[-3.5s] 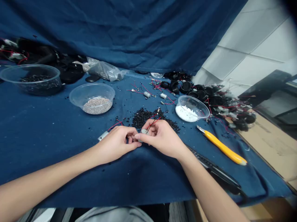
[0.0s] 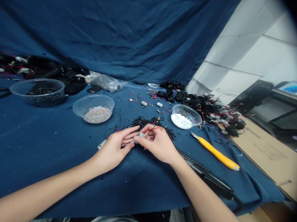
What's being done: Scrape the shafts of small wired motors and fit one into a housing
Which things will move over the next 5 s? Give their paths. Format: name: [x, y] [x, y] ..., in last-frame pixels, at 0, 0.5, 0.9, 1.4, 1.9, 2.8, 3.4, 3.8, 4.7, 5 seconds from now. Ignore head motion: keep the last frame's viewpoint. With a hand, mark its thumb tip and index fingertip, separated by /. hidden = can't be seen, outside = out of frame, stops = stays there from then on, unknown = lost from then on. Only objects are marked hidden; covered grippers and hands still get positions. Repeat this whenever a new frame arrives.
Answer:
left hand: [139, 143]/[141, 128] [135, 146]/[141, 126] [135, 146]/[142, 126] [134, 147]/[142, 126] [134, 147]/[142, 127] [130, 147]/[140, 137] [128, 147]/[140, 138] [128, 147]/[140, 137] [129, 147]/[139, 140] [130, 146]/[138, 141]
right hand: [133, 138]/[139, 137] [132, 144]/[137, 140] [133, 143]/[136, 140] [133, 145]/[137, 142] [133, 144]/[136, 143] [131, 145]/[138, 145] [128, 144]/[135, 147] [129, 143]/[134, 142] [131, 143]/[136, 137] [131, 143]/[136, 137]

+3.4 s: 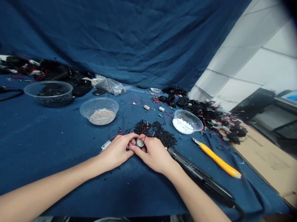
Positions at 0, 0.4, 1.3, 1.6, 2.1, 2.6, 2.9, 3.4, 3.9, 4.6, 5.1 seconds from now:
left hand: [131, 149]/[143, 141] [130, 149]/[143, 140] [132, 149]/[141, 143] [132, 148]/[140, 144] [132, 148]/[141, 144] [133, 149]/[140, 143] [132, 148]/[139, 135] [132, 148]/[137, 135] [132, 147]/[137, 135] [132, 149]/[138, 135] [131, 149]/[135, 137]
right hand: [132, 146]/[138, 150] [132, 145]/[137, 144] [133, 146]/[138, 140] [133, 145]/[138, 140] [134, 146]/[138, 140] [132, 146]/[137, 144] [133, 146]/[138, 142] stops

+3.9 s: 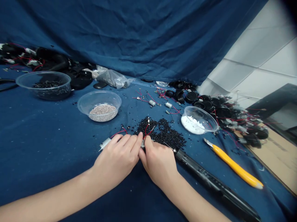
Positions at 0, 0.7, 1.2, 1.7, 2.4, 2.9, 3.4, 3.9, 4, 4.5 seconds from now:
small silver motor with red wires: [142, 145] [143, 147] [142, 145] [146, 149] [148, 143] [154, 139] [142, 143] [141, 142] [139, 143] [142, 144]
left hand: [136, 148]/[142, 135] [136, 150]/[143, 135] [135, 151]/[140, 137] [137, 151]/[141, 137] [143, 153]/[148, 133] [147, 146]/[148, 148] [136, 153]/[143, 141] [136, 152]/[142, 139] [135, 152]/[141, 139] [133, 155]/[140, 140]

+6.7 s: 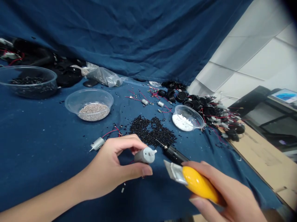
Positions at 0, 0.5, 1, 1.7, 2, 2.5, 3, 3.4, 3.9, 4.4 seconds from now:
small silver motor with red wires: [145, 156] [147, 161] [147, 162] [147, 163] [147, 163] [146, 161] [146, 167] [146, 163] [147, 166] [148, 166]
yellow utility knife: [197, 183] [189, 181] [190, 183] [190, 182] [189, 182] [188, 178] [203, 157] [190, 185] [191, 186] [192, 190]
left hand: [152, 169]/[150, 161] [156, 175]/[152, 166] [156, 176]/[153, 167] [156, 177]/[153, 168] [156, 176]/[153, 168] [155, 174]/[152, 168] [155, 178]/[152, 171] [152, 175]/[153, 170] [156, 177]/[158, 171] [155, 175]/[151, 165]
right hand: [191, 194]/[188, 168] [186, 193]/[184, 169] [183, 193]/[182, 169] [184, 194]/[181, 170] [183, 194]/[181, 169] [181, 191]/[177, 168] [192, 158]/[188, 150] [182, 195]/[180, 172] [183, 199]/[181, 173] [187, 204]/[184, 175]

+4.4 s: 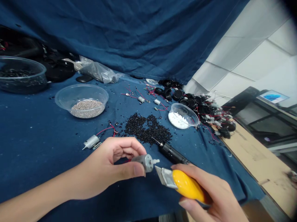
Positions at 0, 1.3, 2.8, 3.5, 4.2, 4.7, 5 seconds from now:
small silver motor with red wires: [143, 163] [144, 166] [144, 168] [144, 168] [144, 168] [143, 169] [146, 187]
left hand: [150, 173]/[146, 163] [151, 167]/[149, 167] [152, 170]/[151, 168] [152, 170]/[151, 167] [152, 170]/[150, 167] [152, 172]/[149, 167] [153, 193]/[151, 179]
right hand: [181, 200]/[179, 172] [179, 199]/[177, 173] [177, 202]/[175, 173] [179, 206]/[176, 175] [176, 208]/[174, 175] [176, 210]/[172, 175] [181, 199]/[177, 171]

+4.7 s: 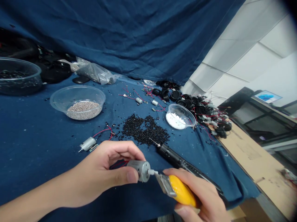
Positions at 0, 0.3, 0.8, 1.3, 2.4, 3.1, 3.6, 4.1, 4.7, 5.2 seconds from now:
small silver motor with red wires: [139, 171] [142, 190] [141, 175] [142, 188] [139, 166] [139, 168] [126, 136] [130, 146] [130, 143] [132, 139]
yellow utility knife: [182, 191] [182, 183] [182, 195] [181, 183] [208, 159] stops
round black plastic housing: hidden hidden hidden hidden hidden [181, 97] [154, 122] [144, 139] [140, 141] [142, 138]
left hand: [148, 174]/[145, 168] [148, 195]/[147, 181] [150, 181]/[147, 174] [150, 202]/[147, 184] [149, 164]/[144, 164] [146, 168]/[144, 168] [130, 141]/[127, 135] [136, 151]/[132, 146] [137, 147]/[132, 142] [136, 141]/[131, 141]
right hand: [173, 211]/[169, 176] [177, 200]/[174, 172] [173, 216]/[168, 179] [175, 199]/[173, 172] [177, 98]/[178, 99] [179, 90]/[181, 89] [157, 98]/[150, 112] [144, 122]/[138, 123] [136, 124]/[127, 131] [141, 122]/[130, 122]

